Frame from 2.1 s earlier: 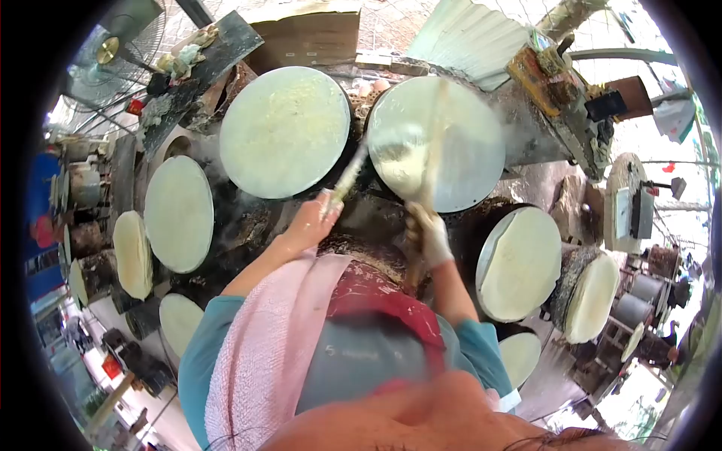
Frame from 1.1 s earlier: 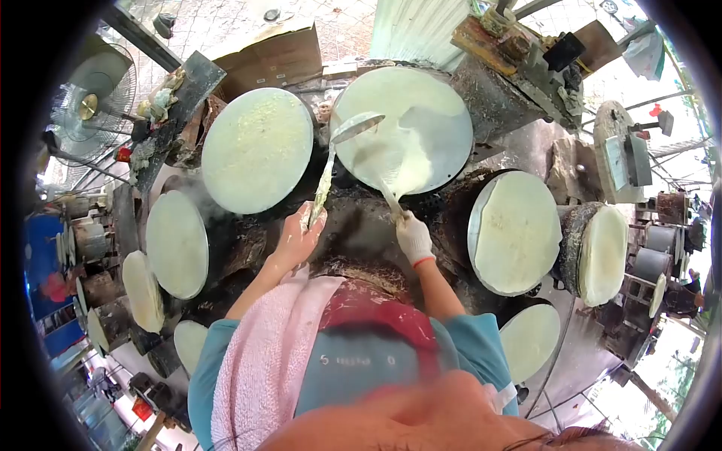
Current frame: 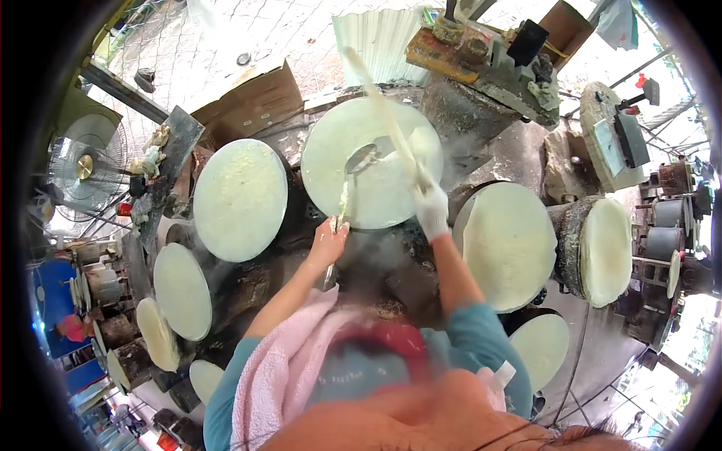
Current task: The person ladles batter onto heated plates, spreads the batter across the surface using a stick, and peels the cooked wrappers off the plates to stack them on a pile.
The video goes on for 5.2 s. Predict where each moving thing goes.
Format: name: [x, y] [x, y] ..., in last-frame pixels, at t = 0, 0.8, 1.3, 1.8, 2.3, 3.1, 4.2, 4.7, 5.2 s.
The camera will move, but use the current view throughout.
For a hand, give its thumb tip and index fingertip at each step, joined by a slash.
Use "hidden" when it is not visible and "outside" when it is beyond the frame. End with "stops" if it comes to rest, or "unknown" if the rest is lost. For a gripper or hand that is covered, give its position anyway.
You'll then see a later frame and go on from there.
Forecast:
metal ladle: [344, 201] [338, 197] [337, 170] [322, 191] [283, 188] [325, 222] [315, 392] outside outside
long flat wooden stick: [397, 138] [416, 213] [413, 222] [350, 232] [382, 228] [649, 214] hidden outside outside
thin round wrapper: [508, 246] [508, 246] [508, 246] [508, 246] [508, 246] [595, 242] [611, 263] hidden hidden
left hand: [345, 225]/[342, 228] [347, 212]/[345, 221] [345, 179]/[344, 185] [331, 195]/[330, 200] [270, 197]/[285, 204] [314, 231]/[328, 238] [310, 405]/[324, 402] outside outside
right hand: [415, 181]/[420, 168] [429, 231]/[427, 241] [426, 250]/[425, 241] [354, 252]/[350, 259] [388, 266]/[416, 252] [638, 243]/[647, 232] [606, 310]/[605, 312] outside outside

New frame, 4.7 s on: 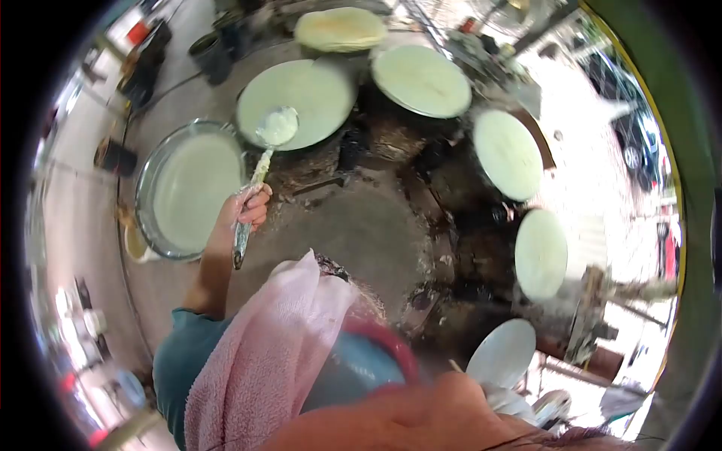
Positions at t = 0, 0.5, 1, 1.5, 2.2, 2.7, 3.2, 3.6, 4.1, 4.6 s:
metal ladle: [258, 176] [174, 195] [190, 190] [201, 165] [196, 147] [217, 138] [229, 129] [199, 153] [206, 163] [222, 211]
long flat wooden stick: [456, 368] [452, 211] [432, 94] [370, 66] [415, 4] outside [387, 8] [357, 44] [302, 128] [272, 227]
thin round wrapper: [421, 81] [421, 81] [421, 81] [421, 81] [436, 35] outside [337, 31] stops
left hand: [255, 184]/[265, 192] [170, 204]/[181, 202] [188, 207]/[197, 195] [201, 182]/[206, 168] [193, 156]/[202, 151] [219, 147]/[226, 142] [232, 136]/[240, 131] [206, 157]/[212, 160] [206, 182]/[206, 184] [224, 214]/[231, 218]
right hand: [507, 370]/[512, 353] [552, 293]/[544, 273] [422, 104]/[428, 101] [393, 90]/[400, 72] [441, 9]/[433, 2] outside [374, 22]/[378, 22] [369, 21]/[378, 22] [305, 164]/[310, 155] [290, 241]/[293, 236]

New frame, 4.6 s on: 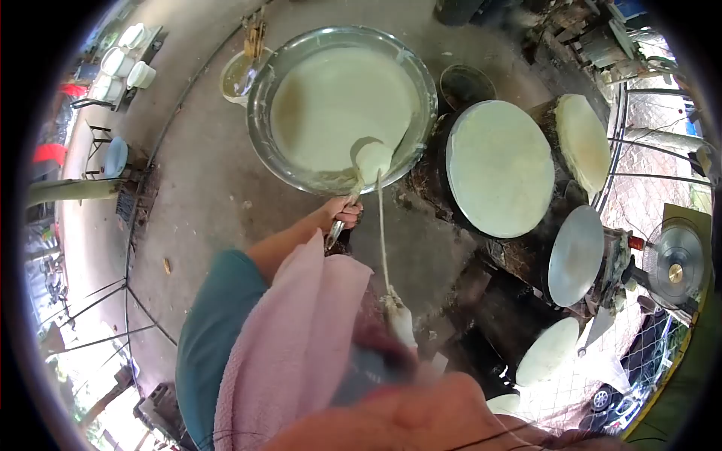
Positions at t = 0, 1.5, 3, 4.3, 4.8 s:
metal ladle: [357, 189] [595, 292] [566, 204] [572, 246] [573, 233]
long flat wooden stick: [385, 262] [537, 338] [589, 278] [597, 275] [587, 274]
left hand: [356, 195]/[358, 207] [592, 292]/[585, 301] [548, 228]/[556, 221] [565, 265]/[559, 264] [568, 248]/[563, 239]
right hand: [388, 297]/[390, 287] [512, 355]/[515, 351] [580, 300]/[577, 297] [594, 297]/[592, 292] [588, 298]/[583, 292]

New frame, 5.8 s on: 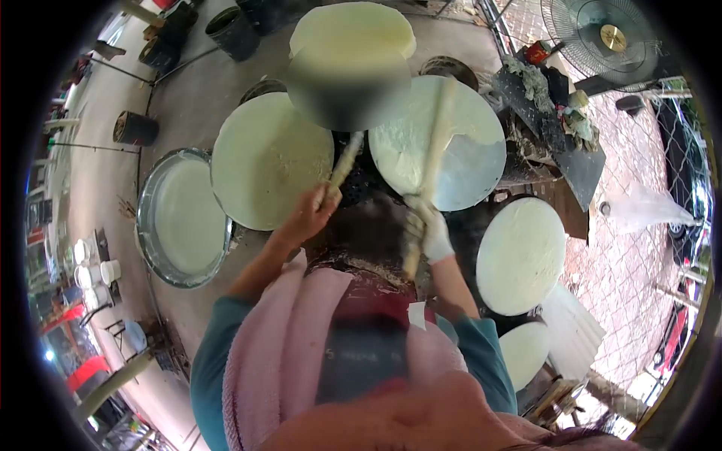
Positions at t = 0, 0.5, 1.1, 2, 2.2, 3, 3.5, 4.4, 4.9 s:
metal ladle: [343, 167] [269, 180] [322, 208] [361, 201] [374, 197] [441, 161] [423, 184] [164, 288] [145, 284]
long flat wooden stick: [429, 178] [425, 190] [429, 210] [476, 146] [495, 213] [457, 201] [498, 195] [269, 81] [197, 84]
thin round wrapper: [272, 161] [272, 161] [272, 161] [272, 161] [272, 161] [272, 161] [272, 161] [269, 161] [237, 160]
left hand: [334, 197]/[332, 193] [274, 218]/[273, 206] [330, 245]/[327, 246] [365, 239]/[360, 243] [377, 231]/[371, 238] [446, 170]/[443, 174] [411, 193]/[421, 204] [164, 302]/[174, 299] [145, 295]/[153, 293]
right hand: [418, 202]/[413, 205] [410, 205]/[402, 207] [446, 235]/[449, 237] [487, 185]/[497, 173] [485, 236]/[479, 230] [448, 239]/[440, 236] [487, 232]/[481, 230] [289, 115]/[301, 85] [231, 116]/[233, 102]

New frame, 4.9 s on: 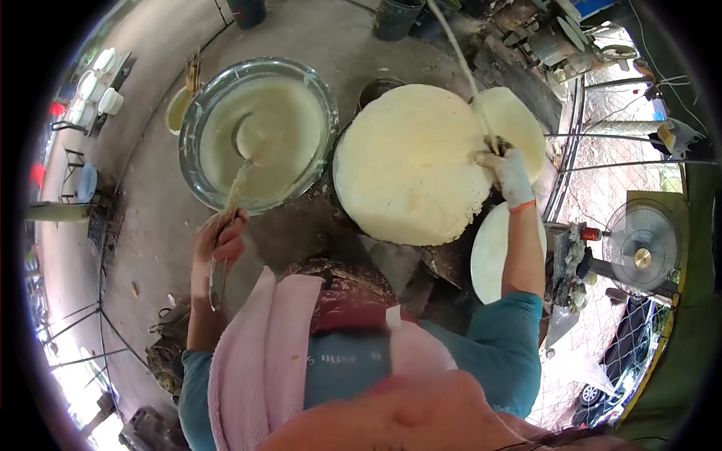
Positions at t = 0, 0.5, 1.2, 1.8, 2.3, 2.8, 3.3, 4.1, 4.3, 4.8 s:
metal ladle: [236, 194] [358, 180] [444, 173] [431, 168] [342, 132] [295, 155] [293, 171] [286, 185] [303, 171] [321, 215]
long flat wooden stick: [476, 96] [574, 74] [494, 134] [481, 198] [421, 206] [428, 190] [453, 176] [432, 176] [422, 194] [415, 222]
thin round wrapper: [412, 165] [574, 147] [514, 136] stops
left hand: [225, 208]/[240, 216] [340, 194]/[356, 197] [441, 184]/[445, 199] [427, 186]/[418, 180] [335, 160]/[332, 157] [292, 191]/[290, 184] [302, 204]/[296, 206] [294, 212]/[288, 215] [306, 191]/[297, 183] [303, 244]/[298, 245]
right hand: [480, 157]/[483, 144] [591, 108]/[591, 102] [509, 154]/[511, 149] [478, 238]/[485, 228] [417, 225]/[410, 231] [434, 232]/[433, 228] [461, 208]/[457, 202] [452, 194]/[447, 189] [459, 211]/[450, 206] [445, 246]/[438, 236]

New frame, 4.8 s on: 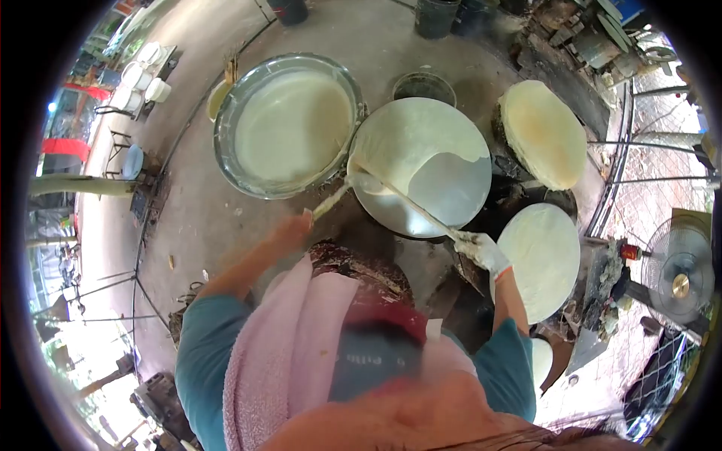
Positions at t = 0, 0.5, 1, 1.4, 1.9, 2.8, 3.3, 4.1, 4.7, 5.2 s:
metal ladle: [331, 201] [254, 149] [217, 174] [232, 185] [241, 224] [262, 213] [312, 200] [395, 173] [385, 130] [410, 383]
long flat wooden stick: [426, 215] [345, 171] [368, 195] [388, 218] [450, 221] [465, 192] [456, 234] [428, 227] [417, 233] [378, 417]
left hand: [309, 227]/[306, 228] [255, 182]/[255, 181] [221, 194]/[222, 200] [238, 206]/[239, 213] [251, 237]/[251, 247] [272, 234]/[272, 241] [313, 224]/[316, 228] [400, 181]/[397, 185] [381, 124]/[371, 129] [405, 371]/[394, 378]
right hand: [456, 244]/[451, 233] [333, 190]/[330, 193] [361, 231]/[367, 234] [387, 253]/[393, 256] [452, 254]/[453, 256] [463, 228]/[477, 213] [455, 262]/[451, 258] [404, 259]/[401, 253] [386, 263]/[389, 261] [344, 408]/[346, 410]

